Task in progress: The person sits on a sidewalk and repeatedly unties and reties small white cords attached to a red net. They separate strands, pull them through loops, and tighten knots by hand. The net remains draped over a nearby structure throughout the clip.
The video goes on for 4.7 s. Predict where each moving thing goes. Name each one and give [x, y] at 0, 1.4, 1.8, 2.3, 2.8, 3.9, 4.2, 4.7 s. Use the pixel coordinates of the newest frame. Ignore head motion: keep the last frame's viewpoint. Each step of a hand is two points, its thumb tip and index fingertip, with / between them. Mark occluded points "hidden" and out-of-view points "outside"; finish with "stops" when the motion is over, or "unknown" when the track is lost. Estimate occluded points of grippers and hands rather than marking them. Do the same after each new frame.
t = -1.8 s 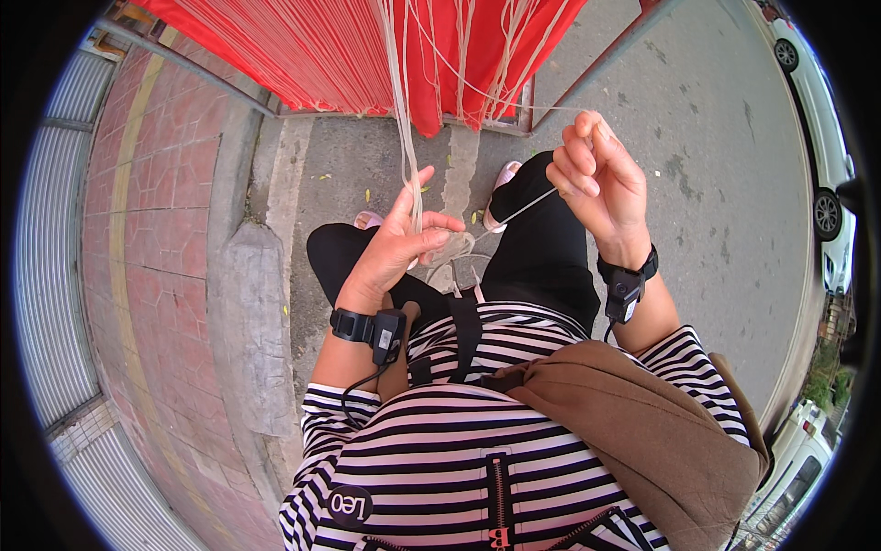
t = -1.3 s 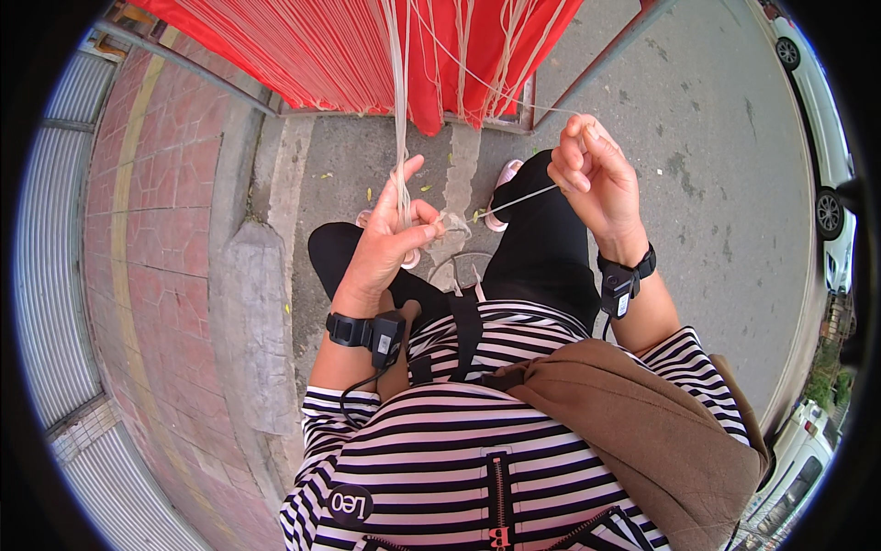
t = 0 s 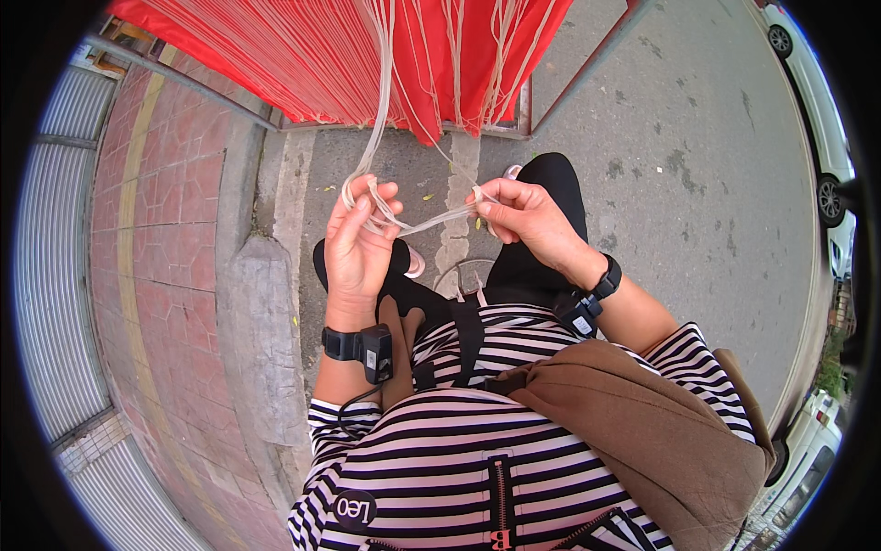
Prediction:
bundle of white cords: [368, 163] [427, 176] [427, 176] [417, 176] [410, 173] [433, 178] stops
single white cord: [457, 165] [459, 193] [459, 185] [457, 186] [458, 183] hidden hidden hidden
left hand: [362, 201]/[369, 177] [450, 221]/[451, 220] [443, 217]/[446, 217] [426, 212]/[432, 212] [419, 209]/[422, 202] [457, 225]/[455, 216] [454, 220]/[457, 208] [449, 223]/[452, 211]
right hand: [480, 208]/[468, 205] [474, 218]/[473, 224] [479, 211]/[475, 222] [476, 219]/[474, 228] stops

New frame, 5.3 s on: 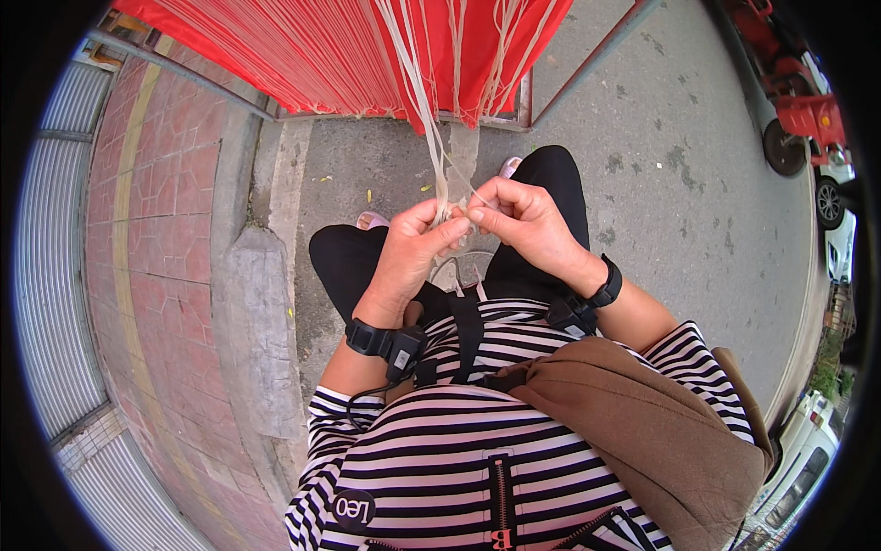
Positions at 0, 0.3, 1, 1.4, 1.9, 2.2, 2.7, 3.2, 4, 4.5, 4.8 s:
bundle of white cords: [439, 172] [436, 176] [423, 169] [425, 172] [438, 174] [437, 174] [425, 172] [422, 173] [338, 160] [305, 170] [329, 155]
single white cord: [461, 176] [464, 181] [463, 172] [464, 169] [463, 174] [463, 176] [461, 168] [475, 156] [531, 121] [698, 95] [543, 107]
left hand: [462, 221]/[464, 217] [452, 220]/[456, 221] [426, 215]/[435, 212] [441, 216]/[446, 205] [462, 217]/[464, 206] [459, 215]/[461, 206] [444, 215]/[445, 206] [437, 218]/[439, 210] [318, 201]/[320, 196] [274, 218]/[275, 216] [319, 208]/[317, 205]
right hand: [474, 214]/[473, 218] [477, 213]/[474, 218] [483, 206]/[477, 212] [479, 203]/[474, 210] [474, 202]/[468, 207] [474, 200]/[469, 206] [483, 196]/[477, 206] [510, 172]/[500, 185] [574, 149]/[564, 148] [746, 156]/[735, 139] [591, 129]/[573, 129]

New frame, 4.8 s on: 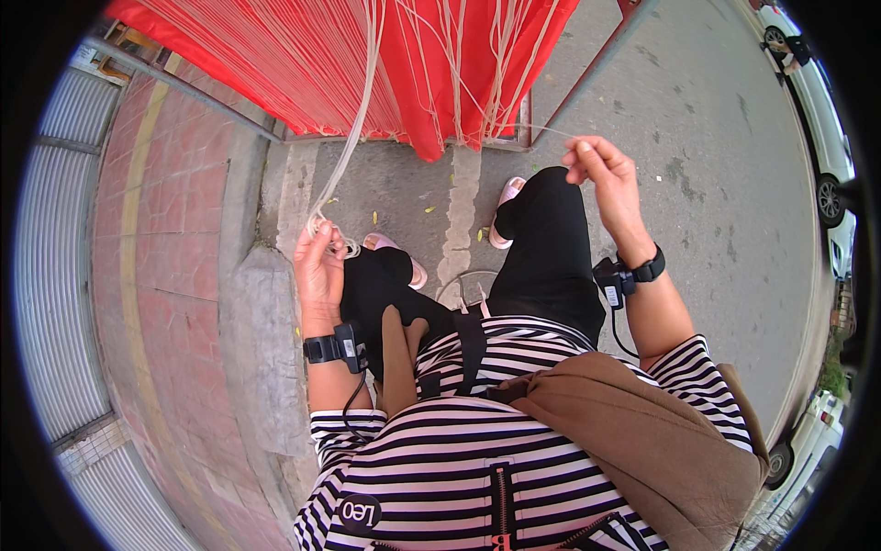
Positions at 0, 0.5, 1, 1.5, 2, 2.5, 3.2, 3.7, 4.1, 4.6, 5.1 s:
bundle of white cords: [336, 176] [373, 178] [410, 179] [427, 200] [411, 209] [403, 205] [404, 212] [400, 207] [401, 205] [410, 199] [419, 187]
single white cord: [537, 127] [439, 186] hidden hidden hidden hidden hidden hidden hidden hidden hidden
single white cord: hidden hidden hidden hidden hidden hidden [389, 33] [408, 57] [397, 109] [460, 92] [506, 158]
left hand: [326, 227]/[325, 224] [384, 219]/[384, 215] [432, 227]/[429, 223] [430, 260]/[436, 256] [421, 284]/[427, 271] [408, 278]/[413, 273] [411, 276]/[415, 271] [405, 262]/[412, 260] [410, 257]/[417, 255] [415, 250]/[422, 247] [429, 229]/[443, 220]
right hand: [583, 145]/[566, 146] [470, 200]/[471, 198] [447, 200]/[438, 207] [446, 161]/[445, 167] [394, 63]/[391, 67] [394, 66]/[391, 69] [394, 17]/[390, 23] [427, 23]/[416, 28] [406, 96]/[400, 104] [466, 142]/[443, 156] [515, 238]/[484, 229]

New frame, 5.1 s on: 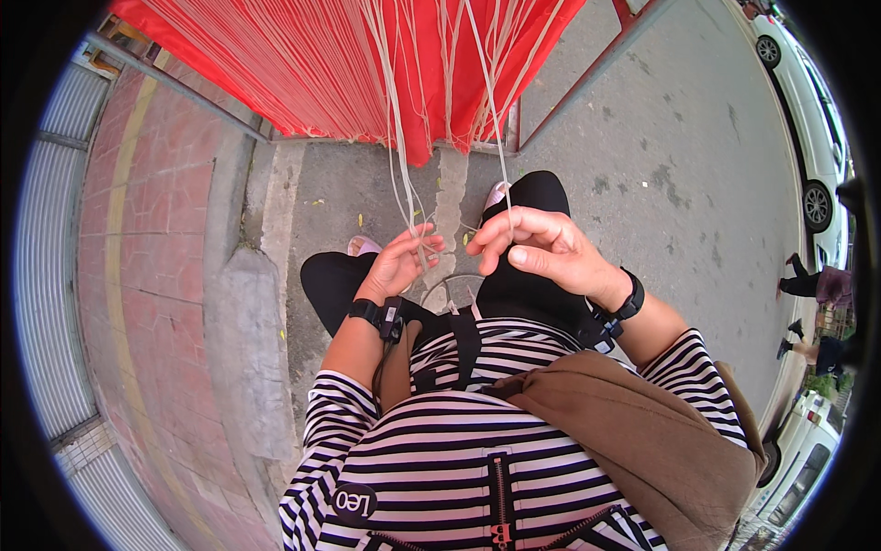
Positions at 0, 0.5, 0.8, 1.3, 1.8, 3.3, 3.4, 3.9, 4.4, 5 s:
bundle of white cords: [409, 193] [403, 186] [380, 180] [351, 176] [318, 172] [353, 169] [344, 164] [332, 179] [342, 181] [374, 191]
single white cord: [504, 172] [529, 199] [571, 183] [677, 171] [777, 130] [658, 26] [646, 15] [427, 139] hidden hidden
left hand: [418, 236]/[432, 226] [408, 221]/[414, 221] [381, 218]/[386, 218] [343, 214]/[347, 214] [303, 209]/[305, 211] [323, 201]/[327, 199] [311, 201]/[316, 199] [296, 222]/[302, 217] [313, 232]/[317, 227] [354, 239]/[361, 233]
right hand: [512, 254]/[480, 243] [532, 272]/[499, 284] [574, 272]/[535, 283] [699, 279]/[667, 297] [812, 244]/[817, 265] [729, 82]/[712, 58] [709, 74]/[682, 50] [444, 147]/[432, 146] [439, 320]/[383, 330] outside

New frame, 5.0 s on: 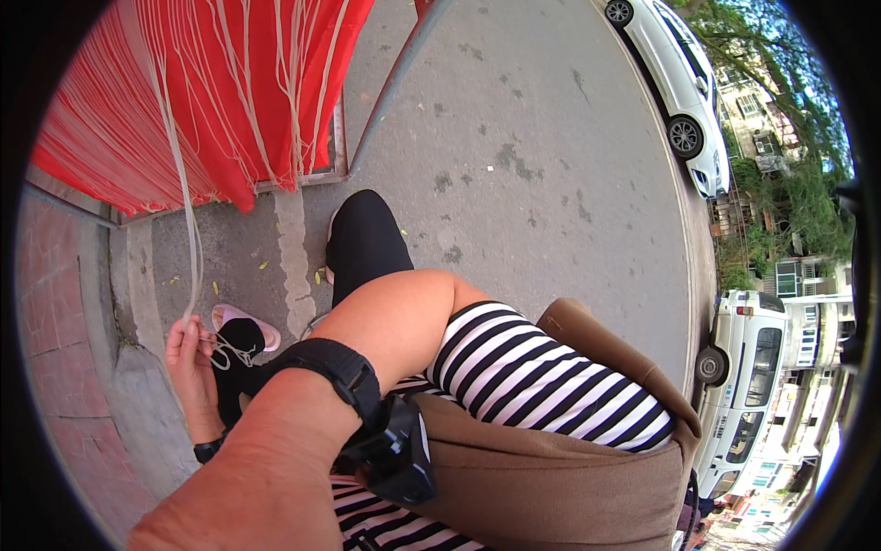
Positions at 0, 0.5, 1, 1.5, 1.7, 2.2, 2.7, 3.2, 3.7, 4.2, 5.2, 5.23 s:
bundle of white cords: [195, 269] [200, 254] [222, 267] [238, 270] [241, 266] [206, 269] [194, 272] [193, 277] [221, 286] [237, 276] stops
single white cord: hidden hidden hidden hidden hidden [257, 219] [450, 121] [261, 223] [276, 224] hidden hidden hidden
left hand: [191, 325]/[196, 316] [196, 316]/[205, 296] [242, 313]/[246, 299] [255, 314]/[257, 303] [254, 314]/[257, 302] [216, 320]/[220, 314] [203, 323]/[207, 318] [202, 325]/[206, 315] [237, 333]/[238, 316] [256, 327]/[262, 315] [236, 331]/[243, 326] [234, 332]/[241, 326]
right hand: outside outside [253, 290]/[249, 304] [255, 298]/[249, 300] [258, 297]/[253, 298] [309, 252]/[297, 262] [567, 213]/[537, 221] [290, 251]/[280, 261] [297, 268]/[296, 241] [258, 318]/[256, 319] [292, 317]/[290, 328] [295, 314]/[293, 325]

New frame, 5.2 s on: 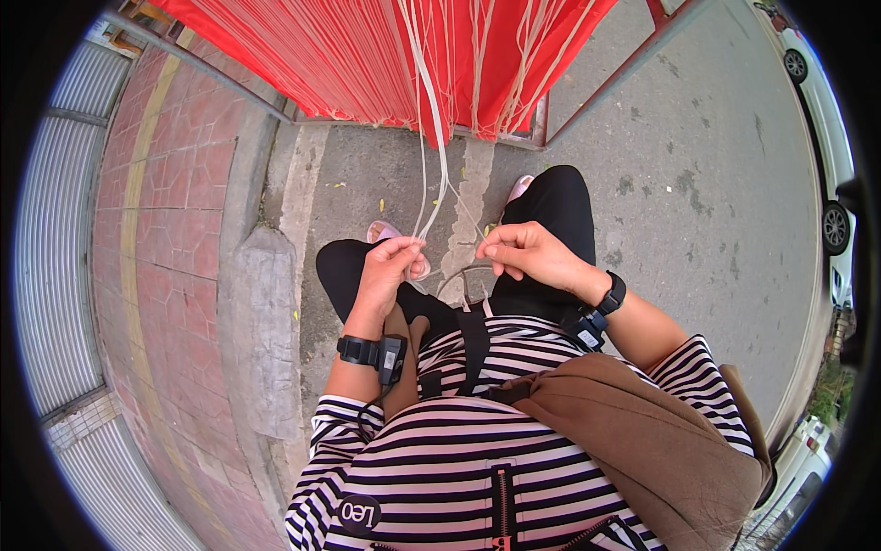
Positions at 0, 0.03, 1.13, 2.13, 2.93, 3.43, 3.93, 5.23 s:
bundle of white cords: [436, 204] [434, 204] [364, 192] [424, 216] [433, 220] [428, 222] [433, 217] [448, 203]
single white cord: [469, 216] [472, 212] [712, 164] [477, 168] hidden hidden hidden hidden
left hand: [416, 245]/[424, 243] [413, 245]/[421, 243] [350, 249]/[355, 246] [417, 263]/[427, 264] [434, 264]/[441, 265] [432, 262]/[440, 264] [427, 258]/[437, 258] [451, 243]/[454, 243]
right hand: [488, 250]/[480, 260] [494, 249]/[485, 259] [758, 223]/[739, 223] [484, 213]/[486, 200] [439, 256]/[440, 259] [439, 255]/[439, 257] [441, 252]/[442, 254] [461, 252]/[461, 252]

